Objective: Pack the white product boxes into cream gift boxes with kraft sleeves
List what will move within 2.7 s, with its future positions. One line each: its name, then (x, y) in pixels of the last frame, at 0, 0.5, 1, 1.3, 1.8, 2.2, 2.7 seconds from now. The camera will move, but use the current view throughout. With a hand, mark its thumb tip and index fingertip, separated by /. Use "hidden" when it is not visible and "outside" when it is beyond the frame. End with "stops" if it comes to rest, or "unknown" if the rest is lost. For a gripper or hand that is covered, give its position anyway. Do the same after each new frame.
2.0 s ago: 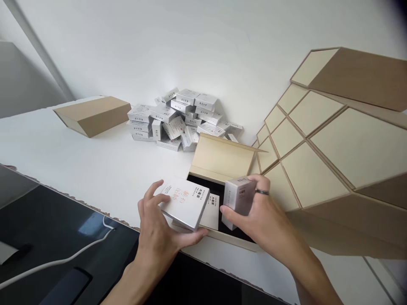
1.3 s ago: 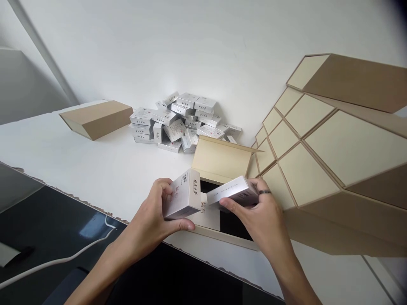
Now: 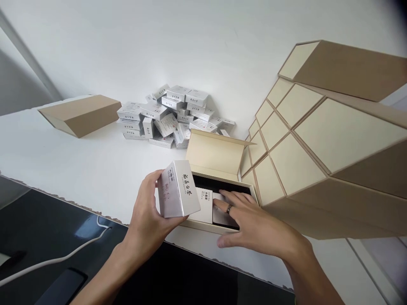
white product box: (224, 212) (233, 211) hidden hidden hidden hidden hidden
white product box: (179, 190) (193, 195) (226, 210) (228, 201) (227, 203) (227, 213) (225, 212)
left hand: (184, 202)/(166, 171) (195, 211)/(181, 175) (221, 240)/(218, 189) (213, 248)/(214, 190) (201, 235)/(210, 197) (202, 227)/(208, 196) (201, 228)/(208, 196)
right hand: (219, 240)/(213, 201) (243, 233)/(239, 206) (227, 227)/(232, 183) (238, 215)/(232, 193) (217, 219)/(218, 193) (221, 234)/(216, 209) (219, 235)/(218, 211)

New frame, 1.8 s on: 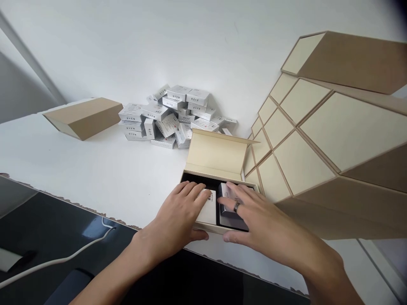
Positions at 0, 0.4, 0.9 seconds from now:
white product box: (230, 203) (230, 213) (228, 212)
right hand: (220, 220)/(221, 193) (225, 235)/(219, 209) (222, 236)/(221, 212)

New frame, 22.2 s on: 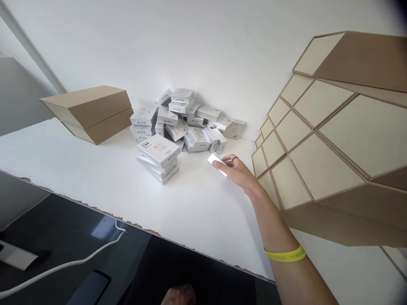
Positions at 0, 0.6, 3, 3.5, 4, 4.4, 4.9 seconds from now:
white product box: (218, 164) (201, 190) stops
right hand: (214, 162)/(221, 163) (215, 155)/(219, 161) (217, 156)/(220, 159) (207, 163)/(221, 153) (206, 181)/(206, 150) (212, 185)/(208, 152) (219, 185)/(201, 157)

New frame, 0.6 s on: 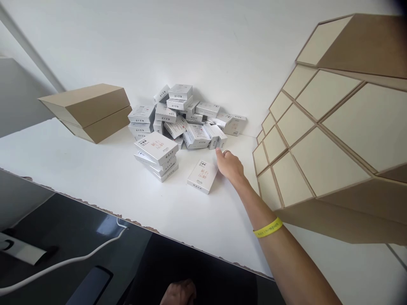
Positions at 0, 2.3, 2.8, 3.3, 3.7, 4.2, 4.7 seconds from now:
right hand: (215, 151)/(219, 158) (217, 153)/(220, 155) (205, 160)/(220, 150) (204, 178)/(204, 147) (211, 182)/(207, 149) (218, 181)/(200, 154) (201, 180)/(216, 151)

